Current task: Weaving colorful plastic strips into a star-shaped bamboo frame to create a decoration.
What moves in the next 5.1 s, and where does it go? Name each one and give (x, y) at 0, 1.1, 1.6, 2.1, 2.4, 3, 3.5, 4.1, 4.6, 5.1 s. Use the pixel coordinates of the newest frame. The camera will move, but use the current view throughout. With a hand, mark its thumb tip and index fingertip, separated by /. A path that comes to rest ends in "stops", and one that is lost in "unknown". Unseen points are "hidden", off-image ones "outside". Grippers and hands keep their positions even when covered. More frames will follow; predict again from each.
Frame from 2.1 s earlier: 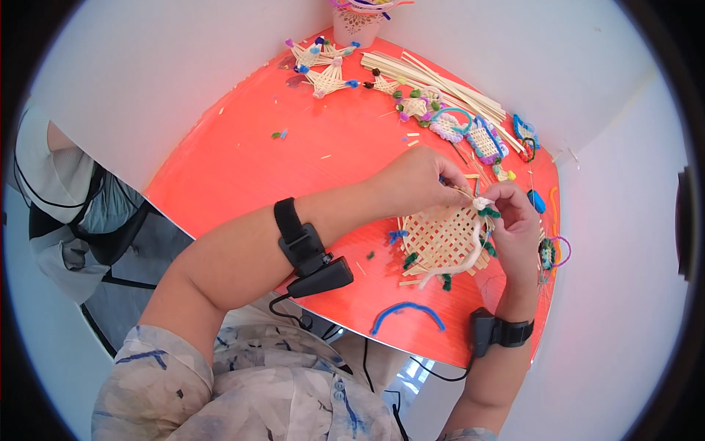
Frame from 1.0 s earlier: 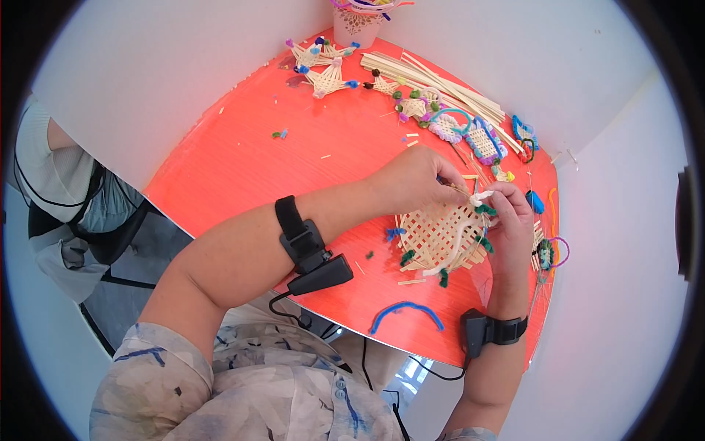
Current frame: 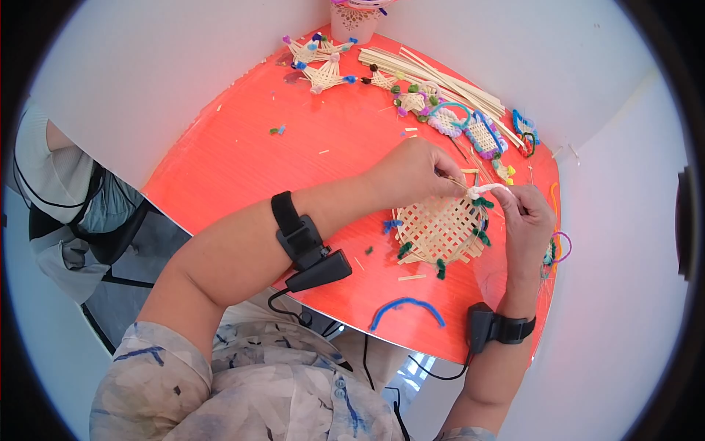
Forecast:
woven bamboo frame: (439, 226) (428, 222) (429, 220) (429, 223) (434, 225) (445, 217) (445, 210) (440, 204) (437, 207) (437, 225)
white pipe cleaner: (497, 189) (478, 205) (484, 200) (478, 207) (490, 201) (502, 200) (504, 196) (504, 196) (498, 194) (474, 195)
left hand: (459, 196)/(456, 189) (446, 189)/(442, 183) (447, 186)/(444, 180) (446, 190)/(438, 184) (452, 196)/(448, 185) (464, 186)/(462, 153) (454, 173)/(453, 155) (444, 162)/(446, 152) (444, 168)/(443, 155) (441, 204)/(445, 177)
right hand: (499, 191)/(502, 189) (490, 214)/(505, 220) (487, 209)/(506, 220) (486, 192)/(493, 192) (463, 205)/(465, 194) (476, 196)/(476, 190) (480, 193)/(481, 188) (475, 195)/(478, 186) (470, 195)/(473, 185) (487, 187)/(481, 191)

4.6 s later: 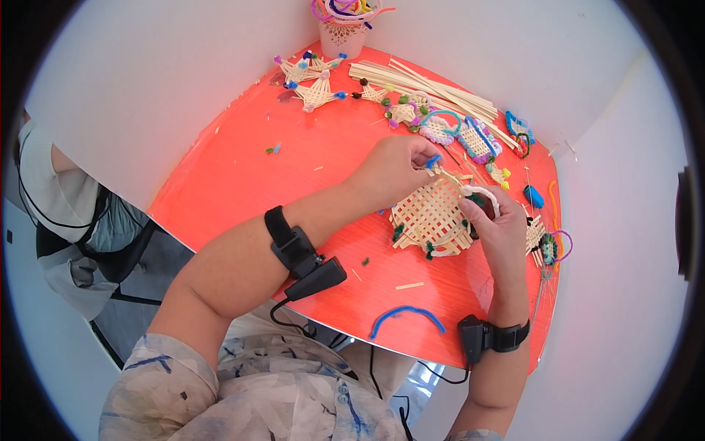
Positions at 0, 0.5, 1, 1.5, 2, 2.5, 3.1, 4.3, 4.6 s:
woven bamboo frame: (432, 215) (434, 233) (420, 246) (419, 248) (416, 247) (416, 239) (419, 235) (416, 250) (416, 245)
white pipe cleaner: (491, 198) (468, 201) (455, 209) (446, 220) (443, 216) (447, 210) (454, 212) (475, 215) (467, 197)
left hand: (436, 176)/(436, 163) (436, 212)/(439, 185) (440, 221)/(445, 213) (435, 218)/(440, 211) (434, 213)/(432, 208) (432, 205)/(428, 200) (433, 201)/(435, 192) (442, 221)/(445, 199) (436, 180)/(435, 162)
right hand: (464, 201)/(466, 191) (480, 191)/(475, 197) (464, 201)/(459, 202) (452, 221)/(449, 217) (462, 224)/(459, 221) (473, 215)/(470, 212) (456, 222)/(465, 216) (496, 188)/(487, 184) (534, 183)/(528, 178)

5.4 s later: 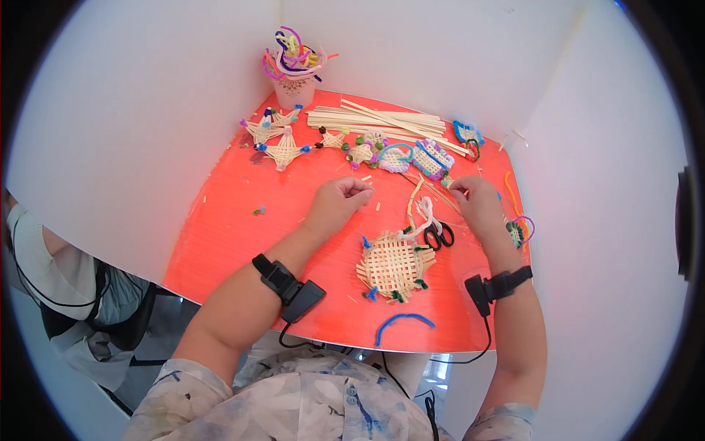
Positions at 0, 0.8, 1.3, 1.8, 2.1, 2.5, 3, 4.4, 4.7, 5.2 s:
short thin bamboo strip: (444, 196) (468, 154) (468, 164) (455, 182) (435, 202) stops
long flat bamboo strip: hidden hidden hidden hidden hidden (401, 122) (396, 119) (455, 126) (435, 147) (413, 144)
left hand: (370, 193)/(370, 192) (376, 200)/(375, 200) (390, 207)/(382, 211) (392, 207)/(390, 208) (384, 206)/(382, 208) (385, 217)/(384, 216) (385, 219)/(383, 217) (413, 207)/(411, 210) (413, 235)/(408, 237) (405, 231)/(402, 232)
right hand: (456, 191)/(455, 184) (465, 162)/(466, 164) (463, 169)/(462, 173) (456, 180)/(455, 185) (451, 187)/(455, 190) (451, 152)/(454, 144) (451, 147)/(451, 145) (440, 179)/(440, 181) (423, 205)/(423, 208) (414, 243)/(412, 247)

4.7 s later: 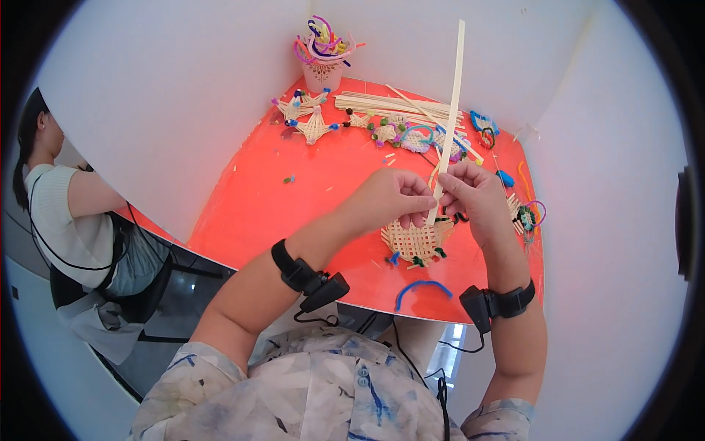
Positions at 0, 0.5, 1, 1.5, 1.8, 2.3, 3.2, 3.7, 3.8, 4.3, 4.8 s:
long flat bamboo strip: (453, 123) (434, 120) (435, 118) (441, 109) (441, 114) (443, 110) (436, 120) (395, 112) stops
black-handled scissors: (453, 205) (453, 205) (453, 205) (453, 205) (453, 205) (453, 205) (453, 205) (453, 205) (453, 205) (461, 208) (482, 237)
left hand: (433, 201)/(429, 204) (426, 198)/(423, 200) (428, 206)/(426, 201) (434, 209)/(430, 200) (433, 209)/(430, 200) (436, 211)/(431, 202) (429, 210)/(427, 202) (405, 197)/(405, 191) stops
right hand: (443, 175)/(442, 178) (434, 210)/(431, 215) (435, 210)/(433, 214) (437, 210)/(436, 213) (437, 211)/(436, 214) (437, 213)/(438, 216) (443, 210)/(440, 214) (491, 208)/(491, 210) (471, 209)/(473, 210) (466, 215)/(472, 205) (494, 246)/(500, 233)

